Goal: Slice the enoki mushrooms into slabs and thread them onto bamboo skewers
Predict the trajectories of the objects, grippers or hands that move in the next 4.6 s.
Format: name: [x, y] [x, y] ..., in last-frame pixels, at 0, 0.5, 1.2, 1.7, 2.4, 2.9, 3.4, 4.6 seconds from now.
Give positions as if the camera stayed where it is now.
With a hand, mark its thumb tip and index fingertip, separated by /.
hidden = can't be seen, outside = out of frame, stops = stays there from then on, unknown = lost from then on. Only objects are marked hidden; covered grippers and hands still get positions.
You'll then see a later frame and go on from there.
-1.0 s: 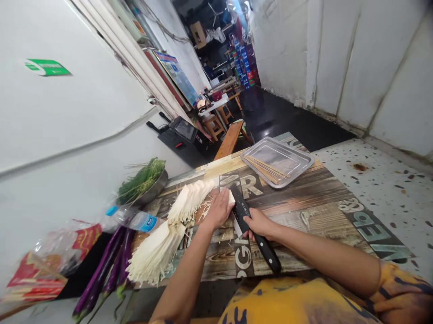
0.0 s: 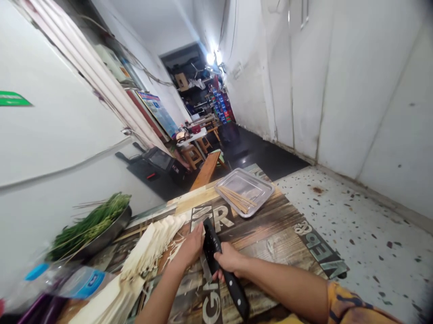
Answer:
enoki mushroom bunch: [189, 245] [189, 247] [190, 246] [203, 240] [207, 237] [205, 235] [204, 233] [193, 250]
left hand: [202, 236]/[203, 223] [200, 232]/[202, 221] [205, 232]/[203, 226] [191, 242]/[184, 235] [194, 242]/[187, 234] [202, 246]/[195, 227] [195, 251]/[194, 226] [141, 240]/[141, 236]
right hand: [218, 255]/[213, 255] [219, 255]/[213, 254] [217, 254]/[213, 256] [214, 254]/[213, 256] [206, 257]/[210, 258] [205, 258]/[208, 256] [206, 258]/[210, 256] [210, 257]/[210, 260]

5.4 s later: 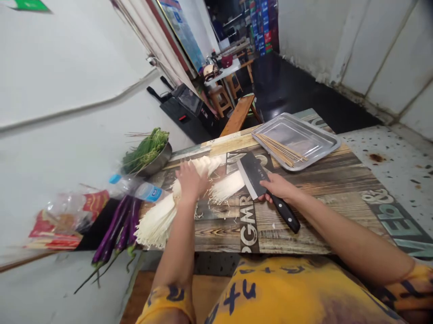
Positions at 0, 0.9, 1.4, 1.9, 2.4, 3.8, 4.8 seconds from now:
black-handled cleaver: [262, 184] [267, 198] [268, 199] [269, 198] [265, 196] [256, 199] [253, 193]
enoki mushroom bunch: [228, 187] [217, 186] [218, 187] [218, 187] [219, 186] [223, 184] [228, 189]
left hand: [211, 172]/[198, 163] [242, 186]/[237, 173] [242, 187]/[238, 173] [241, 187]/[238, 173] [242, 186]/[237, 173] [243, 184]/[239, 172] [239, 175]/[241, 169]
right hand: [260, 182]/[259, 183] [262, 193]/[262, 196] [261, 194]/[262, 198] [262, 195]/[265, 198] [260, 192]/[258, 198] [253, 196]/[249, 197] [255, 196]/[251, 196]

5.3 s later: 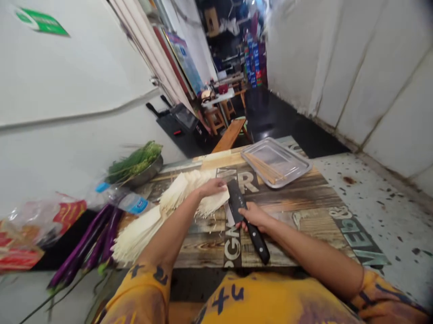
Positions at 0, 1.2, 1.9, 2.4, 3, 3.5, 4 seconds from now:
black-handled cleaver: [243, 213] [241, 214] [250, 198] [248, 201] [241, 182] [219, 160] [221, 165]
enoki mushroom slab: hidden [205, 198] [170, 189] [177, 190] hidden hidden hidden
right hand: [240, 211]/[238, 213] [235, 211]/[241, 213] [244, 197]/[249, 199] [244, 199]/[249, 201] [237, 182]/[238, 179] [221, 164]/[221, 160] [218, 164]/[219, 162]

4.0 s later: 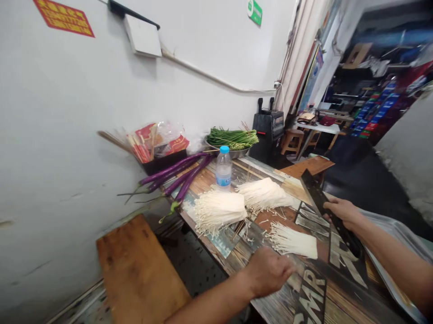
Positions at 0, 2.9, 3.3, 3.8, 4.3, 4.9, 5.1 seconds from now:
enoki mushroom bunch: [295, 242] [295, 242] [295, 242] [295, 242] [297, 243] [313, 249] [314, 249]
bamboo skewer: hidden hidden outside outside [367, 317] outside [364, 321]
left hand: [294, 272]/[284, 271] [285, 261]/[293, 255] [353, 312]/[342, 292] outside [308, 259]/[313, 242] [326, 271]/[329, 251] [327, 267]/[330, 251]

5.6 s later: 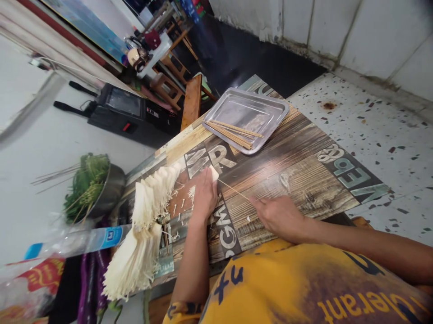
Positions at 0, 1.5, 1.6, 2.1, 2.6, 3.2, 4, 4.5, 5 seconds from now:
bamboo skewer: [235, 191] [236, 191] [236, 190] [235, 191] [234, 191] [230, 188] [228, 187] stops
right hand: [260, 212]/[250, 198] [258, 210]/[249, 198] [258, 210]/[250, 198] [258, 210]/[249, 198] [257, 211]/[245, 196] [249, 206]/[238, 193] [247, 204]/[237, 192] [247, 203]/[236, 192] [243, 203]/[233, 191]

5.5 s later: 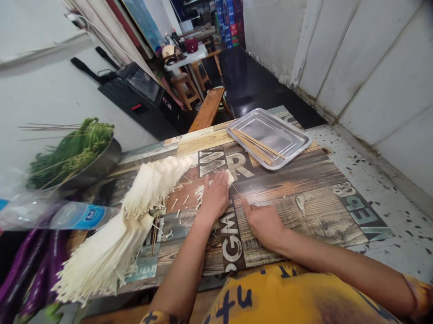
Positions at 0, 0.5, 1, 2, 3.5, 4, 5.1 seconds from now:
enoki mushroom bunch: [217, 185] [217, 185] [217, 185] [216, 185] [226, 176] stops
bamboo skewer: [237, 191] [236, 189] [234, 188] [230, 181] [227, 189] [228, 193] [232, 196]
right hand: [252, 214]/[243, 199] [249, 209]/[242, 197] [244, 208]/[240, 200] [237, 193]/[234, 190] [240, 196]/[239, 197] [240, 201]/[234, 193] [255, 207]/[241, 200]

